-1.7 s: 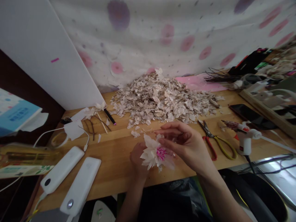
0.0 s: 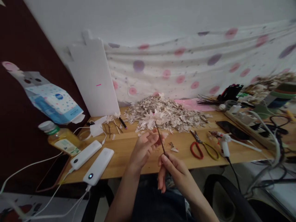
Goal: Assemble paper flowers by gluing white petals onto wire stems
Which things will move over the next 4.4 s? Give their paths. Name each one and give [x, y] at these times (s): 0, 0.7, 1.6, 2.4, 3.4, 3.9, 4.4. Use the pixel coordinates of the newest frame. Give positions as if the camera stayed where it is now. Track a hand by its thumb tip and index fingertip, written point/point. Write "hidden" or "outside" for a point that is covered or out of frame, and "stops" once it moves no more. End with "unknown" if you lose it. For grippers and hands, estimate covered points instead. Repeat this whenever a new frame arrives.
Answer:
white paper flower on brown stem: [156, 126] [153, 127] [156, 126] [174, 120] [175, 119] [165, 118] [158, 122]
left hand: [160, 135]/[159, 132] [154, 126]/[159, 133] [149, 132]/[151, 137] [131, 137]/[128, 136] [169, 143]/[167, 145] [120, 135]/[121, 132] [118, 134]/[120, 136]
right hand: [160, 154]/[159, 166] [156, 159]/[154, 165] [164, 150]/[159, 162] [174, 143]/[167, 147] [178, 143]/[171, 148] [168, 138]/[164, 144] [163, 140]/[160, 148]

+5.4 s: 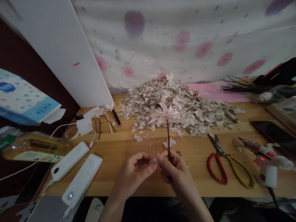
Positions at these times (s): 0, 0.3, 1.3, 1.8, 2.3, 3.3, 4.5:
white paper flower on brown stem: [167, 122] [164, 124] [151, 132] [150, 134] [153, 134] [155, 137] [149, 137]
small white petal: [154, 160] [149, 160] [128, 135] [123, 137] [121, 145] [148, 136] [135, 133]
left hand: [157, 164]/[153, 165] [151, 157]/[147, 159] [144, 126]/[143, 127] [145, 126]/[144, 123] [140, 134]/[138, 135] [150, 128]/[146, 129] [147, 127]/[143, 121]
right hand: [158, 152]/[161, 161] [162, 153]/[160, 162] [160, 161]/[158, 170] [160, 167]/[158, 176] [160, 163]/[156, 173] [161, 169]/[157, 180] [159, 170]/[154, 179]

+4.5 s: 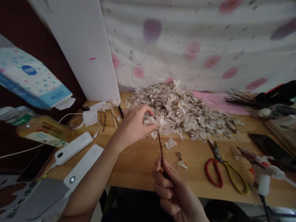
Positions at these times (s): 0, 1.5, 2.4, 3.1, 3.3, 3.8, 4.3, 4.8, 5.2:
white paper flower on brown stem: [158, 131] [166, 123] [176, 127] [179, 127] [178, 127] [175, 129] [172, 129] [169, 128] [168, 133]
small white petal: [154, 121] [133, 130] [166, 162] [172, 168] [170, 167] [158, 148] [165, 132] [162, 130] [165, 130]
left hand: [155, 124]/[152, 117] [140, 133]/[138, 134] [164, 163]/[173, 170] [167, 169]/[177, 171] [163, 166]/[171, 171] [155, 147]/[155, 151] [165, 134]/[166, 134] [158, 130]/[159, 131] [162, 129]/[162, 132]
right hand: [166, 160]/[159, 169] [176, 146]/[172, 148] [183, 150]/[185, 157] [187, 152]/[194, 160] [186, 152]/[192, 159] [183, 154]/[197, 161] [181, 154]/[195, 162] [178, 159]/[179, 162] [175, 162]/[169, 164]

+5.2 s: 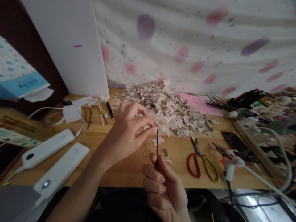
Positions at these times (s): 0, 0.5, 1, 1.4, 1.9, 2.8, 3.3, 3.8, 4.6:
white paper flower on brown stem: [158, 129] [157, 129] [155, 128] [151, 127] [153, 128] [187, 126] [199, 129] [206, 137] [197, 124]
small white petal: [154, 126] [152, 120] [150, 118] [148, 117] [150, 116] [153, 131] [146, 129] [147, 135] [121, 132]
left hand: [152, 125]/[151, 128] [149, 119]/[147, 121] [150, 119]/[147, 117] [147, 118]/[148, 110] [149, 118]/[150, 110] [156, 132]/[147, 126] [148, 130]/[141, 124] [147, 137]/[145, 134] [122, 132]/[117, 132]
right hand: [163, 157]/[157, 158] [162, 162]/[155, 163] [161, 161]/[157, 164] [157, 160]/[154, 163] [159, 159]/[155, 164] [152, 142]/[152, 156] [161, 143]/[158, 158] [149, 147]/[150, 149] [165, 141]/[165, 146]

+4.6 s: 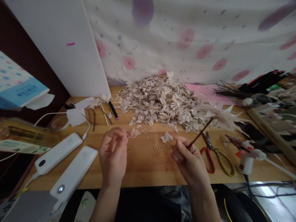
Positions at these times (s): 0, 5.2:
white paper flower on brown stem: [214, 119] [175, 134]
white and red hot glue gun: [247, 155] [223, 178]
left hand: [129, 135]/[123, 136] [178, 156]/[179, 162]
right hand: [177, 140]/[176, 145] [197, 168]/[197, 163]

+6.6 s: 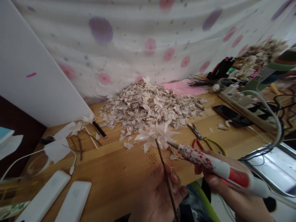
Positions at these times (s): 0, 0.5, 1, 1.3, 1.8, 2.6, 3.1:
white paper flower on brown stem: [157, 141] [116, 137] [135, 137] [145, 137] [139, 140] [156, 146] [164, 150]
small white petal: hidden [133, 179] [150, 166] [162, 167] [170, 167] [183, 147] [176, 142]
white and red hot glue gun: [220, 169] [226, 144] [230, 133] [233, 137] stops
left hand: [162, 167]/[166, 169] [123, 162]/[122, 168] [144, 154]/[143, 155] [155, 155]/[156, 157] [152, 161]/[155, 163] [167, 173]/[169, 178] [174, 182]/[176, 187]
right hand: [205, 173]/[203, 178] [217, 141]/[222, 150] [223, 145]/[233, 152] [199, 165]/[201, 169] [173, 171]/[172, 174] [173, 149]/[175, 151] [171, 144]/[173, 149]

